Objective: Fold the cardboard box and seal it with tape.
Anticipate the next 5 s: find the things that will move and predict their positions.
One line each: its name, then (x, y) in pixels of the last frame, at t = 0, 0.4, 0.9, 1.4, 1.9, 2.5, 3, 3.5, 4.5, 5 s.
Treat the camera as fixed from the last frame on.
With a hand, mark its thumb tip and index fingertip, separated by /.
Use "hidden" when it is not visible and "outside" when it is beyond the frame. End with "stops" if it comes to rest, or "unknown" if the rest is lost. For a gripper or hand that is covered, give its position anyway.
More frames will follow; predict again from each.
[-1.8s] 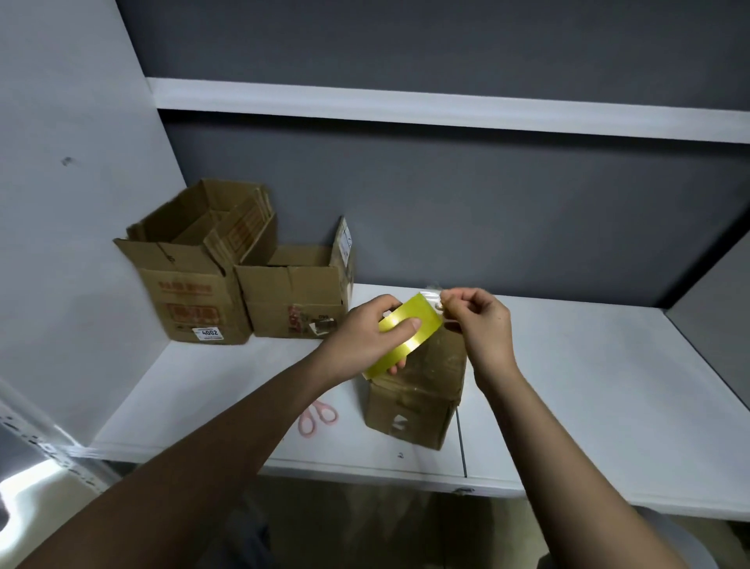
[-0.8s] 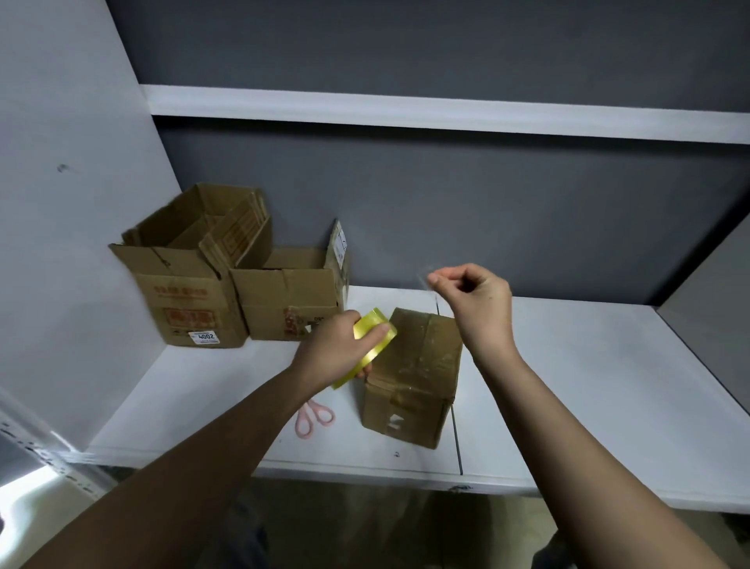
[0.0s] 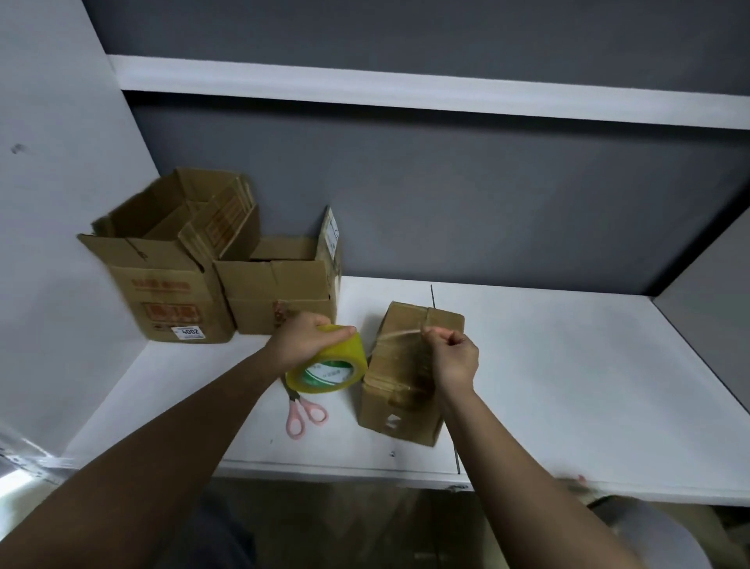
yellow tape roll: (327, 363) (366, 388) (384, 390) (403, 362) (372, 361) (394, 351) (382, 362) (379, 369) (381, 359) (381, 346)
small closed cardboard box: (409, 373) (426, 367) (436, 364) (453, 362) (453, 362) (453, 362) (453, 362) (451, 358) (440, 364) (436, 365)
left hand: (354, 325)/(336, 345) (385, 337)/(374, 360) (405, 339)/(396, 364) (417, 346)/(395, 354) (408, 315)/(385, 340) (412, 350)/(440, 315) (420, 347)/(440, 319) (418, 358)/(436, 330) (419, 344)/(435, 312) (422, 332)/(428, 299)
right hand: (423, 324)/(423, 333) (428, 326)/(427, 328) (432, 315)/(432, 315) (467, 305)/(469, 310) (486, 248)/(492, 258) (482, 304)/(487, 314) (481, 311)/(487, 318) (476, 320)/(472, 325) (472, 320)/(465, 338) (467, 337)/(453, 319)

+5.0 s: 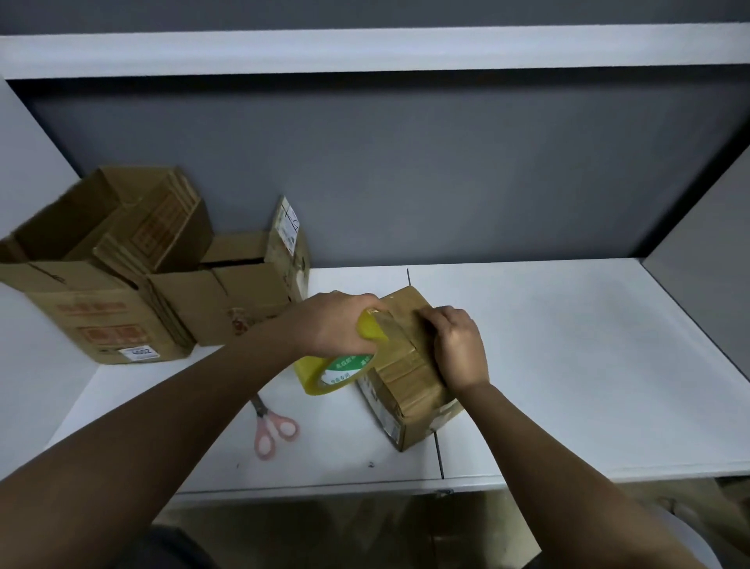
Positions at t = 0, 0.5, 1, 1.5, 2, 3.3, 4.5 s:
yellow tape roll: (339, 360) (326, 390) (323, 406) (332, 397) (336, 400) (347, 399) (411, 336)
small closed cardboard box: (408, 368) (402, 371) (402, 373) (402, 369) (399, 371) (401, 366) (411, 390)
left hand: (383, 340)/(389, 299) (365, 375)/(370, 341) (362, 389)/(365, 357) (353, 394)/(348, 345) (353, 387)/(365, 351) (360, 403)/(366, 363) (418, 337)/(435, 297)
right hand: (441, 333)/(425, 313) (403, 382)/(407, 325) (378, 387)/(392, 324) (373, 401)/(363, 341) (370, 404)/(359, 350) (362, 366)/(399, 305) (409, 384)/(425, 344)

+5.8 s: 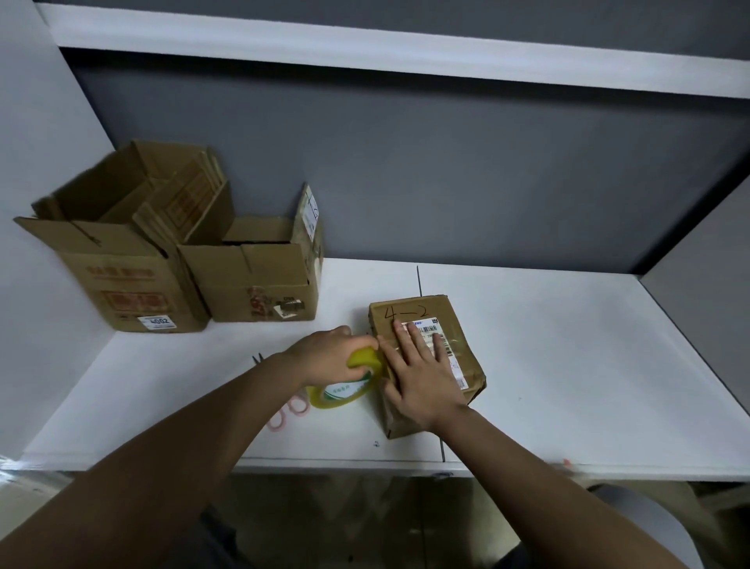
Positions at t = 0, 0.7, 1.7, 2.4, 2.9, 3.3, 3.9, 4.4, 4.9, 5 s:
yellow tape roll: (343, 382) (352, 369) (464, 321) (455, 335) (423, 336) (430, 325) (349, 353) (358, 373) stops
small closed cardboard box: (424, 363) (424, 363) (447, 373) (445, 379) (438, 374) (430, 375) (431, 367) stops
left hand: (373, 367)/(383, 342) (357, 374)/(358, 333) (474, 305)/(490, 270) (479, 327)/(502, 301) (449, 317)/(476, 298) (443, 322)/(461, 281) (389, 336)/(406, 311) (382, 358)/(397, 330) (372, 360)/(371, 329) (368, 362)/(367, 332)
right hand: (383, 373)/(382, 329) (378, 343)/(424, 303) (478, 331)/(467, 317) (461, 376)/(475, 339) (460, 374)/(475, 330) (420, 373)/(442, 328) (425, 374)/(445, 325) (409, 365)/(416, 321) (394, 373)/(391, 330) (393, 373)/(393, 330)

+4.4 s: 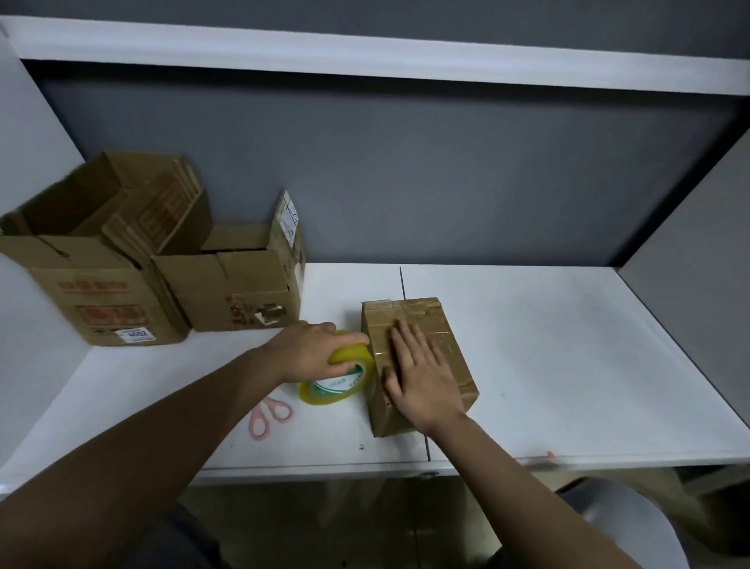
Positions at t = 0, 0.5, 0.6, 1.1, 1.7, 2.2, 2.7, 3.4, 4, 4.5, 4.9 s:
yellow tape roll: (337, 377) (339, 374) (340, 373) (318, 381) (324, 387) (362, 351) (440, 331) (456, 331) (384, 364) (377, 362) (387, 344)
small closed cardboard box: (415, 365) (412, 364) (413, 366) (411, 365) (408, 363) (418, 368) (445, 378) (446, 383) (441, 375) (450, 374) (449, 373)
left hand: (361, 361)/(375, 331) (351, 363)/(350, 332) (348, 365)/(347, 335) (335, 373)/(339, 340) (343, 379)/(347, 348) (389, 339)/(401, 305) (459, 329)/(461, 283) (474, 327)/(474, 289) (421, 342)/(424, 319) (414, 345)/(413, 307) (412, 334)/(418, 292)
right hand: (387, 366)/(394, 322) (371, 375)/(370, 332) (371, 375)/(371, 332) (364, 361)/(375, 328) (357, 351)/(417, 307) (422, 329)/(430, 332) (468, 367)/(470, 328) (460, 369)/(465, 330) (449, 375)/(459, 326) (417, 385)/(416, 337) (390, 396)/(408, 335)

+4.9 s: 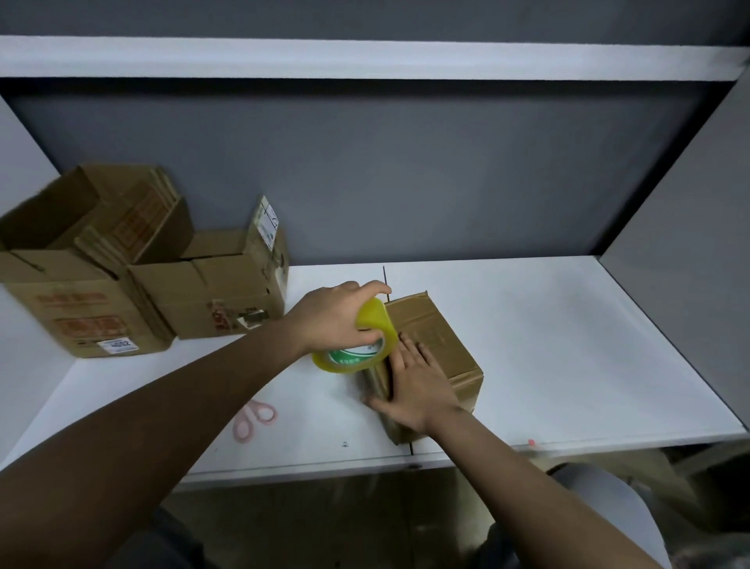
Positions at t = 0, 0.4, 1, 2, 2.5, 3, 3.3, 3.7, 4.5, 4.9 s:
yellow tape roll: (360, 340) (325, 369) (317, 377) (306, 416) (329, 388) (389, 344) (416, 332) (410, 326) (332, 372) (349, 376)
left hand: (384, 329)/(389, 287) (359, 352)/(364, 327) (354, 357)/(359, 335) (337, 399)/(340, 372) (356, 373)/(360, 343) (408, 332)/(412, 290) (428, 327)/(414, 284) (429, 314)/(422, 281) (368, 361)/(375, 327) (374, 369)/(372, 326)
right hand: (364, 391)/(384, 331) (384, 382)/(392, 327) (381, 384)/(383, 330) (364, 345)/(398, 322) (381, 322)/(420, 307) (441, 318)/(428, 336) (450, 343)/(457, 316) (427, 373)/(443, 323) (424, 372)/(427, 325) (402, 333)/(424, 304)

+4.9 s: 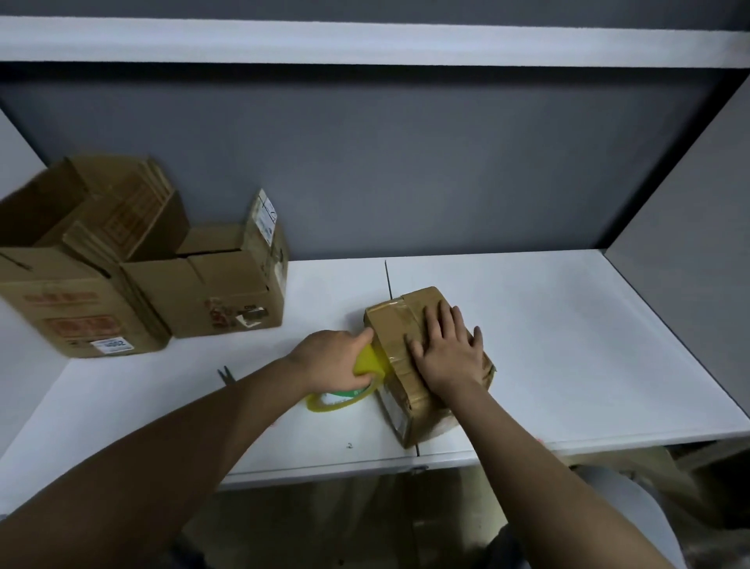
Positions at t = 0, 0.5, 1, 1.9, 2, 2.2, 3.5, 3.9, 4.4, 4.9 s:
yellow tape roll: (355, 379) (369, 372) (387, 392) (392, 417) (393, 413) (398, 406) (383, 411) stops
small closed cardboard box: (425, 365) (425, 359) (420, 333) stops
pink-handled scissors: (227, 378) (227, 378) (227, 378) (227, 378) (227, 378) (227, 378) (227, 378) (227, 378) (234, 405) (366, 362)
left hand: (380, 371)/(377, 326) (385, 375)/(362, 339) (396, 373)/(399, 381) (402, 374)/(405, 396) (403, 376)/(406, 393) (404, 377)/(409, 391) (353, 392)/(351, 391) (207, 408)/(196, 400) (199, 410)/(188, 401) (330, 384)/(328, 390)
right hand: (408, 332)/(430, 302) (391, 352)/(424, 314) (402, 341)/(413, 311) (406, 353)/(408, 308) (406, 350)/(409, 308) (404, 342)/(411, 317) (347, 330)/(341, 329) (254, 400)/(265, 405) (241, 398)/(270, 400) (381, 376)/(393, 375)

